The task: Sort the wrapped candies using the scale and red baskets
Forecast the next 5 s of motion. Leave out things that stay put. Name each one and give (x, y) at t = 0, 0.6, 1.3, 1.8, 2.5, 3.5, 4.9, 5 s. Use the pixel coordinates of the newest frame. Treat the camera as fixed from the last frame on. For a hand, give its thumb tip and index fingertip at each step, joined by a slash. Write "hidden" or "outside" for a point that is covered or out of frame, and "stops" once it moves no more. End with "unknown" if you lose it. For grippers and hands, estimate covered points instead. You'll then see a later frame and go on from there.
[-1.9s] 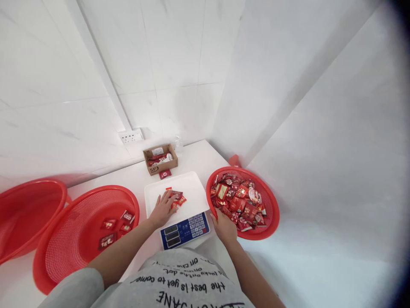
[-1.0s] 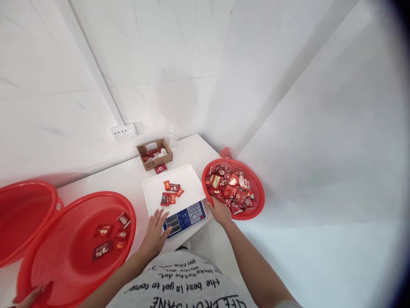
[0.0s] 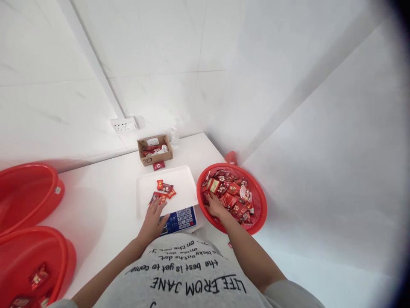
red plastic basket: (26, 197) (26, 197) (26, 197) (26, 197) (26, 197) (95, 190) (92, 192) (92, 192)
bunch of red and orange candies: (162, 191) (162, 191) (162, 191) (162, 191) (162, 191) (162, 191) (133, 177) (117, 178)
red wrapped candy: hidden hidden (189, 195) (184, 205) (181, 206) hidden hidden hidden
left hand: (167, 214)/(167, 204) (181, 209)/(178, 201) (180, 202)/(181, 197) (158, 199)/(159, 202) (181, 211)/(184, 207) (131, 203)/(124, 195) (141, 176)/(139, 177) (129, 176)/(126, 178)
right hand: (206, 205)/(206, 193) (209, 202)/(203, 199) (189, 206)/(183, 202) (183, 207)/(177, 200) (180, 205)/(177, 203) (199, 204)/(203, 194) stops

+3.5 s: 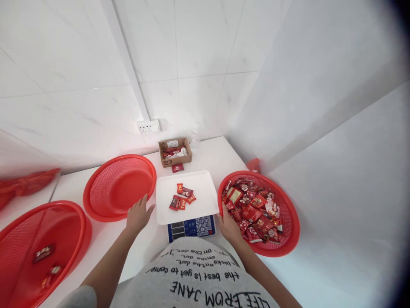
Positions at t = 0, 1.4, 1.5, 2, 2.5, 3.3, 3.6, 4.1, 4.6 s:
bunch of red and orange candies: (182, 196) (159, 180) (145, 181) (137, 192) stops
small orange-red candy: (182, 204) (182, 204) (182, 204) (183, 200) (149, 183) (137, 197) stops
left hand: (152, 204)/(146, 195) (164, 178)/(161, 179) (152, 177)/(149, 179) (185, 203)/(186, 197) (152, 189)/(153, 185) (169, 199)/(170, 193) (177, 205)/(178, 199) (180, 211)/(182, 205) (183, 214)/(187, 210)
right hand: (220, 213)/(224, 202) (220, 213)/(224, 202) (220, 213)/(224, 202) (220, 214)/(223, 202) (223, 210)/(222, 205) (225, 212)/(226, 203) (224, 210)/(223, 205) (230, 203)/(228, 205) (226, 185)/(225, 184)

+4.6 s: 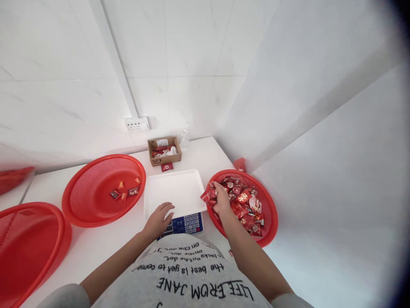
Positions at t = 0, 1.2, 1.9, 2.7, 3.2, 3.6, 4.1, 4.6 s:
bunch of red candy packets: (209, 195) (175, 199) (175, 199) (175, 199) (175, 199) (175, 199) (173, 194) (173, 192)
flat red candy packet: hidden hidden hidden hidden (199, 202) (183, 196) (177, 195) hidden
left hand: (171, 213)/(175, 208) (174, 211)/(174, 198) (166, 216)/(167, 204) (166, 216)/(167, 204) (168, 216)/(169, 205) (170, 218)/(171, 205) (176, 205)/(176, 196) (186, 198)/(179, 184)
right hand: (213, 183)/(212, 182) (197, 203)/(193, 195) (216, 212)/(211, 207) (220, 210)/(217, 210) (205, 196)/(206, 195) (204, 202)/(203, 195) (207, 212)/(208, 199) (207, 212)/(208, 198)

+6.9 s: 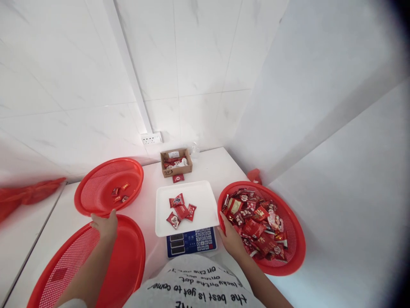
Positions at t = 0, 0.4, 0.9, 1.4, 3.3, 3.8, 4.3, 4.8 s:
red plastic basket: (110, 187) (109, 186) (109, 186) (109, 186) hidden (37, 226) (61, 246) (61, 246)
bunch of red candy packets: (181, 210) (182, 208) (185, 207) (173, 196) (109, 233) stops
left hand: (120, 208)/(97, 208) (190, 219)/(184, 201) (193, 213)/(189, 205) (176, 197)/(175, 195) unknown

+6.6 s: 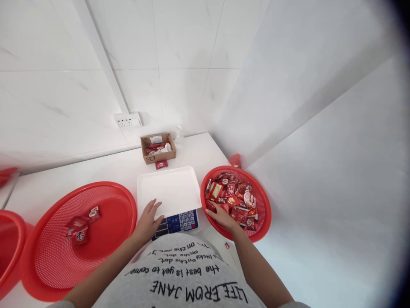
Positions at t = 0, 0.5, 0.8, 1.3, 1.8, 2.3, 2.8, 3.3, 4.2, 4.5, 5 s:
handful of red and gold candy packets: hidden hidden (220, 203) (207, 196) (178, 191) (175, 193) (177, 193) (171, 198) stops
right hand: (206, 209)/(206, 200) (208, 206)/(209, 202) (216, 201)/(217, 198) (206, 183)/(205, 186) (190, 184)/(188, 185) (191, 200)/(193, 190) (208, 208)/(207, 201) (206, 207)/(205, 205) (210, 211)/(206, 207) (209, 212)/(206, 208) (205, 204)/(205, 196)

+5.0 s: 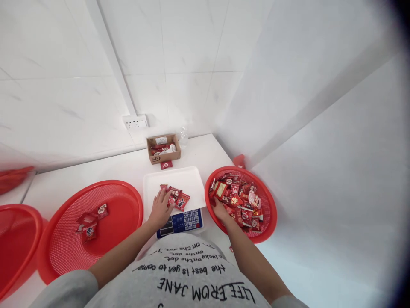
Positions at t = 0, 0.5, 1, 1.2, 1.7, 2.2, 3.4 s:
left hand: (173, 202)/(171, 191) (169, 209)/(168, 197) (168, 210)/(167, 199) (170, 211)/(169, 199) (170, 214)/(169, 201) (186, 203)/(180, 187) (183, 193)/(178, 183)
right hand: (210, 204)/(209, 196) (212, 199)/(213, 192) (218, 199)/(216, 194) (219, 201)/(215, 194) (198, 206)/(196, 195) (206, 209)/(208, 195) (207, 209)/(209, 195)

